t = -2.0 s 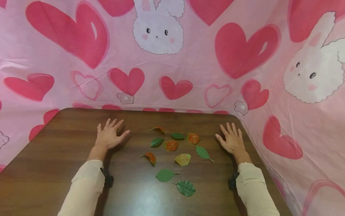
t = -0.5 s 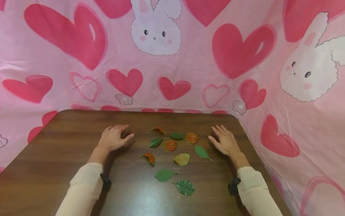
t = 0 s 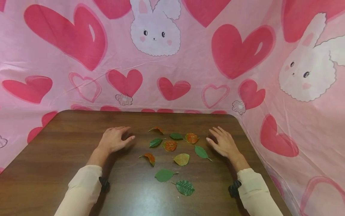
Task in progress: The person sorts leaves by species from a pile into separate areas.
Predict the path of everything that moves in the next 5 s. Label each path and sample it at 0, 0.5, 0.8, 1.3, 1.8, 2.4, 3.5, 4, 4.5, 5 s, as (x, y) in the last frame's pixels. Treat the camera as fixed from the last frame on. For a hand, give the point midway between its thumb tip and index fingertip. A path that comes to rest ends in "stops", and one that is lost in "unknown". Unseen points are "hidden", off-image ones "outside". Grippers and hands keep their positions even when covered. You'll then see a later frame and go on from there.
narrow green leaf: (202, 152) (202, 152) (202, 152) (202, 152) (202, 152) (202, 152) (202, 152) (200, 159) (200, 156) (201, 153)
left hand: (130, 132) (132, 134) (133, 137) (134, 141) (134, 144) (135, 152) (138, 162) stops
right hand: (209, 135) (208, 137) (207, 139) (207, 143) (206, 145) (205, 153) (209, 162) (211, 163) (211, 160) (209, 159)

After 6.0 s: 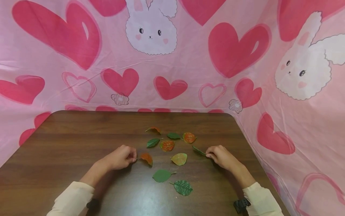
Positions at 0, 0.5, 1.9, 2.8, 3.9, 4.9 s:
curled orange leaf: (147, 158) (147, 160) (139, 146) (132, 140) (125, 134) (126, 130)
narrow green leaf: (199, 151) (198, 151) (203, 144) (206, 140) (207, 135) (207, 133)
left hand: (133, 162) (139, 163) (133, 157) (128, 150) (123, 143) (124, 138)
right hand: (207, 157) (207, 158) (211, 152) (214, 149) (213, 144) (213, 141)

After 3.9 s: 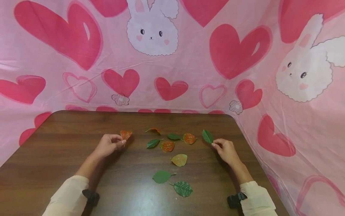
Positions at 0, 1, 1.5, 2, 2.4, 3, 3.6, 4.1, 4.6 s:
curled orange leaf: (126, 135) (126, 131) (127, 131) (128, 128) (128, 128) (134, 127) stops
left hand: (123, 144) (124, 139) (126, 138) (126, 135) (126, 135) (132, 134) (130, 136) stops
right hand: (213, 145) (214, 142) (214, 141) (213, 140) stops

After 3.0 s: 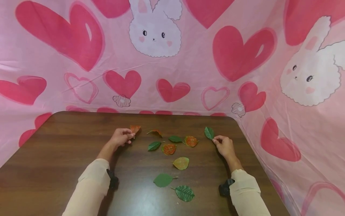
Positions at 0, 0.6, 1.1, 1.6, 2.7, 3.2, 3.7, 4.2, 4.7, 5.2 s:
left hand: (133, 136) (131, 138) (132, 138) (132, 139) (128, 136) (133, 136) (138, 139) (140, 141) (145, 144) (148, 146)
right hand: (215, 140) (215, 141) (215, 141) (215, 141) (217, 139) (214, 139) (211, 141) (203, 145) (197, 148) (191, 152)

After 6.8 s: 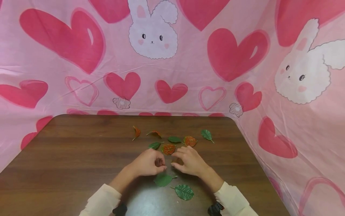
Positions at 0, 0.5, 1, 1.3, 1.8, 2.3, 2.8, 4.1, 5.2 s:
broad green leaf: (163, 179) hidden hidden hidden hidden hidden hidden hidden (177, 162)
left hand: (165, 170) (172, 178) (173, 181) (173, 183) (173, 183) (172, 179) (173, 178) (173, 171) (169, 165)
right hand: (171, 162) (171, 163) (171, 163) (171, 163) (171, 164) (172, 164) (174, 162) (178, 156) (181, 149)

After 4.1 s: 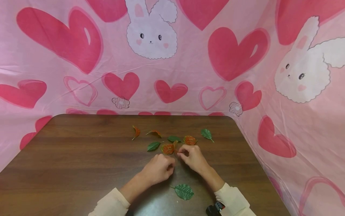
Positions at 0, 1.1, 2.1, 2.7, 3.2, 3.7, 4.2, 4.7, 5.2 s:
orange leaf with yellow underside: (176, 145) (175, 141) (178, 137) (177, 138) (178, 145) (179, 149) stops
broad green leaf: hidden (177, 161) (178, 149) (176, 150) (176, 165) (177, 169) stops
left hand: (172, 171) (169, 165) (172, 158) (170, 160) (168, 172) (169, 174) (166, 165) (159, 155) (159, 146)
right hand: (178, 155) (180, 148) (183, 146) (182, 148) (183, 153) (183, 157) (184, 155) (178, 157) (177, 160)

